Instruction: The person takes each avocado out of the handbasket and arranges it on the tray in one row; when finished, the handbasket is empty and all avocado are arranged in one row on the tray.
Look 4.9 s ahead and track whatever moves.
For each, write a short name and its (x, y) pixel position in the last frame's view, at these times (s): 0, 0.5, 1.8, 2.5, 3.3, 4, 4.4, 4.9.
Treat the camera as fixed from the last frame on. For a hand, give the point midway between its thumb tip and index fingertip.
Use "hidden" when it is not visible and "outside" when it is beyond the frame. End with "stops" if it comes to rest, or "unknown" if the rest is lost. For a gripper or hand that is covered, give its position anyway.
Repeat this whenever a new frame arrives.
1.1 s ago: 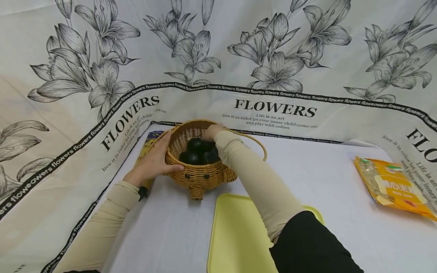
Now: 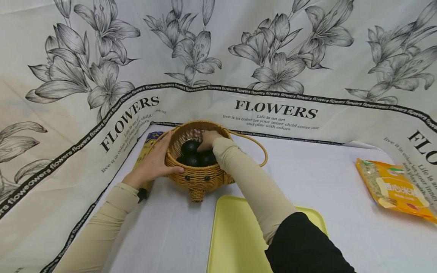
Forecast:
dark green avocado: hidden (207, 152) (278, 139) (332, 191) (329, 215) (325, 222) (325, 222) (325, 218)
right hand: (207, 144) (204, 136) (274, 138) (329, 192) (328, 215) (324, 223) (325, 223) (326, 220)

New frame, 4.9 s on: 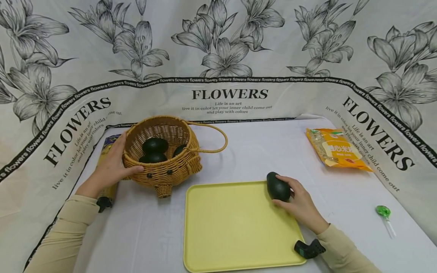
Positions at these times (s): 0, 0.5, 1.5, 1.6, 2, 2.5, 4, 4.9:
dark green avocado: (279, 187) (278, 187) (238, 190) stops
right hand: (280, 189) (281, 188) (281, 188) (281, 188) (280, 188) (279, 187) (277, 152) (212, 118)

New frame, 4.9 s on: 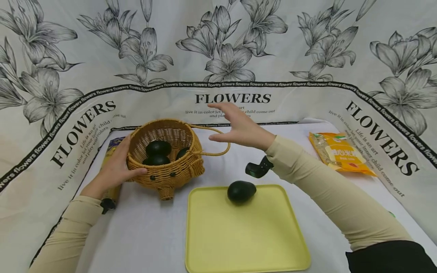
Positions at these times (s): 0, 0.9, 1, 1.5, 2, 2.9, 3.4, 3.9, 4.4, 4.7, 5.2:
dark green avocado: (156, 161) (156, 161) (156, 161) (156, 161) (156, 161) (156, 161) (155, 160) (154, 160) (153, 152) (151, 143) (155, 131)
right hand: (215, 121) (159, 110) (157, 110) (150, 112) (150, 120) (156, 142) (158, 161) (162, 163) (158, 150) (157, 142) (161, 134)

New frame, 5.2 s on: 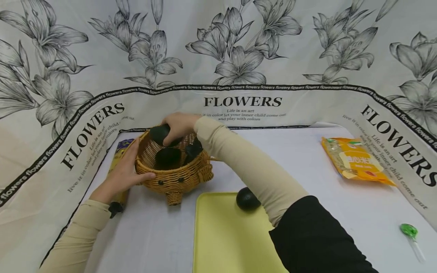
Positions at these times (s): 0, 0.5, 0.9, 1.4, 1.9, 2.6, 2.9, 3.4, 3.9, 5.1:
dark green avocado: (164, 135) (183, 120) (217, 124) (246, 137) (252, 150) (236, 180) (223, 188) (229, 190) (243, 197) (268, 200)
right hand: (170, 137) (190, 122) (221, 124) (248, 137) (252, 147) (237, 178) (227, 187) (233, 190) (248, 197) (271, 196)

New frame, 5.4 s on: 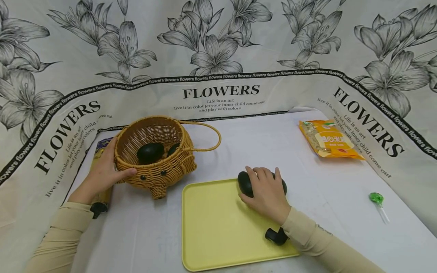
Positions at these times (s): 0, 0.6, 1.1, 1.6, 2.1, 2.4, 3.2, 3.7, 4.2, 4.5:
right hand: (249, 179) (255, 154) (248, 142) (238, 139) (215, 136) (195, 136) (155, 129) (150, 127) stops

